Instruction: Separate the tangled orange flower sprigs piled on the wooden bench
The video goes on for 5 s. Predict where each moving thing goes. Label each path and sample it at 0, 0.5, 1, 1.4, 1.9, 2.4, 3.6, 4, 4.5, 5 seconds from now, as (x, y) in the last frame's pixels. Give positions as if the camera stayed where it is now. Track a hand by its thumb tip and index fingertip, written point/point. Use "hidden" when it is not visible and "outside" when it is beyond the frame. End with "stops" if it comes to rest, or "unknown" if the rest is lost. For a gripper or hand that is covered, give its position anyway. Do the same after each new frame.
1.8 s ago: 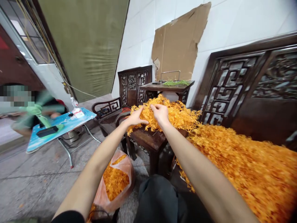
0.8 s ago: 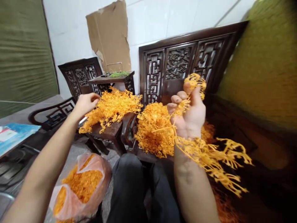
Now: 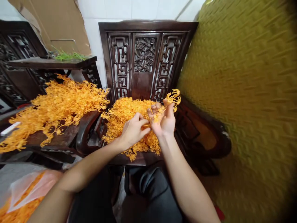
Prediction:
bunch of tangled orange flower sprigs: (158, 115) (134, 122) (129, 126) (130, 127) (132, 135) (129, 126) (129, 123) (122, 126) (124, 124) (140, 137)
left hand: (149, 128)/(148, 124) (127, 117)/(132, 114) (123, 119)/(125, 120) (122, 121)/(124, 121) (126, 136)/(115, 138) (121, 122)/(108, 129) (125, 117)/(128, 116) (125, 112)/(123, 117) (122, 108)/(121, 114) (135, 136)/(142, 128)
right hand: (173, 100)/(161, 101) (154, 120)/(163, 105) (135, 127)/(133, 127) (139, 129)/(140, 130) (150, 137)/(148, 136) (148, 130)/(148, 132) (134, 118)/(132, 123) (122, 132)/(126, 134) (122, 130)/(121, 127) (138, 141)/(138, 144)

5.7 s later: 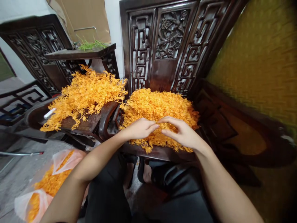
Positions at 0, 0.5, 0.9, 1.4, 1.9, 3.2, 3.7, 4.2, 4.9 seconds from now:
bunch of tangled orange flower sprigs: (158, 127) (157, 122) (147, 118) (146, 119) (157, 121) (149, 120) (150, 116) (139, 107) (150, 113)
left hand: (160, 126)/(153, 133) (152, 121)/(145, 128) (145, 118)/(140, 125) (138, 114)/(128, 121) (148, 119)/(138, 125) (144, 116)/(137, 125) (146, 111)/(139, 121) (131, 102)/(124, 112) (146, 109)/(140, 119)
right hand: (161, 129)/(157, 125) (170, 106)/(171, 108) (149, 114)/(148, 114) (181, 105)/(182, 104) (181, 97)/(179, 99) (164, 104)/(162, 100) (156, 112)/(154, 111) (187, 107)/(188, 106) (157, 106)/(151, 106)

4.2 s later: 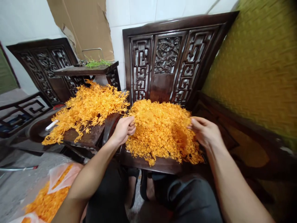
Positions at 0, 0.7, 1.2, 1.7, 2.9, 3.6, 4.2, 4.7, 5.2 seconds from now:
bunch of tangled orange flower sprigs: (143, 119) (153, 125) (147, 124) (149, 124) (154, 131) (138, 121) (147, 119) (152, 121) (151, 115)
left hand: (135, 115)/(129, 124) (150, 121)/(144, 131) (141, 120)/(135, 130) (147, 121)/(142, 131) (148, 128)/(138, 134) (132, 118)/(134, 127) (153, 123)/(144, 121) (157, 125)/(146, 121) (157, 121)/(144, 119)
right hand: (188, 118)/(189, 117) (160, 119)/(154, 118) (179, 116)/(180, 115) (153, 123)/(151, 115) (170, 123)/(173, 128) (161, 116)/(164, 117) (153, 123)/(156, 121) (174, 110)/(175, 110) (157, 120)/(156, 116)

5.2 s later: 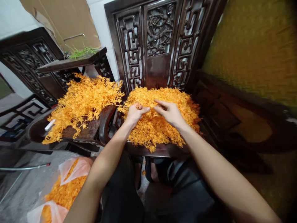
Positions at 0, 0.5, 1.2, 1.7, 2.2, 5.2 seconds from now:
left hand: (153, 108)/(140, 109) (151, 102)/(139, 107) (150, 109)/(144, 111) (143, 105)/(144, 107) (152, 100)/(141, 105) unknown
right hand: (153, 108)/(153, 104) (154, 107)/(155, 108) (150, 106)/(151, 108) (150, 110)/(154, 111) (149, 108)/(155, 108) (144, 122)/(140, 118)

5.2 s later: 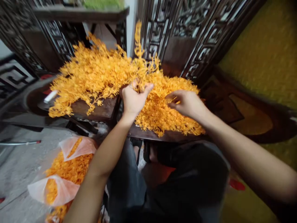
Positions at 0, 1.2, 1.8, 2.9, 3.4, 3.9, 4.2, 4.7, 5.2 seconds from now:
bunch of tangled orange flower sprigs: hidden (175, 93) (167, 84) (173, 96) (168, 107) (166, 104) (171, 94) (174, 94) (184, 99)
right hand: (167, 105)/(163, 100) (221, 150)/(217, 145) (180, 57)/(173, 65) (199, 78)/(199, 84) (178, 102)/(172, 102) (216, 72)/(214, 79) (186, 88)/(184, 87) (192, 75)/(177, 89) unknown

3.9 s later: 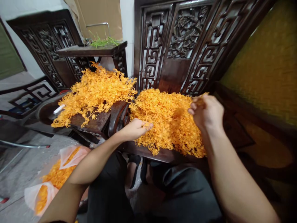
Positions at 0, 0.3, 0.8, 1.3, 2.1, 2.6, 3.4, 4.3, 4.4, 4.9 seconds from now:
bunch of tangled orange flower sprigs: (148, 123) (154, 113) (158, 113) (164, 120) (156, 114) (156, 110) (158, 116) (155, 106) (155, 109) (150, 105)
left hand: (154, 125)/(140, 132) (153, 113)/(143, 124) (163, 115)/(158, 124) (168, 121)/(155, 132) (158, 114)/(143, 124) (163, 112)/(147, 124) (161, 122)/(151, 123) (168, 113)/(152, 116) (168, 112)/(152, 113) (161, 113)/(146, 110)
right hand: (197, 95)/(199, 101) (169, 108)/(169, 107) (175, 96)/(164, 107) unknown

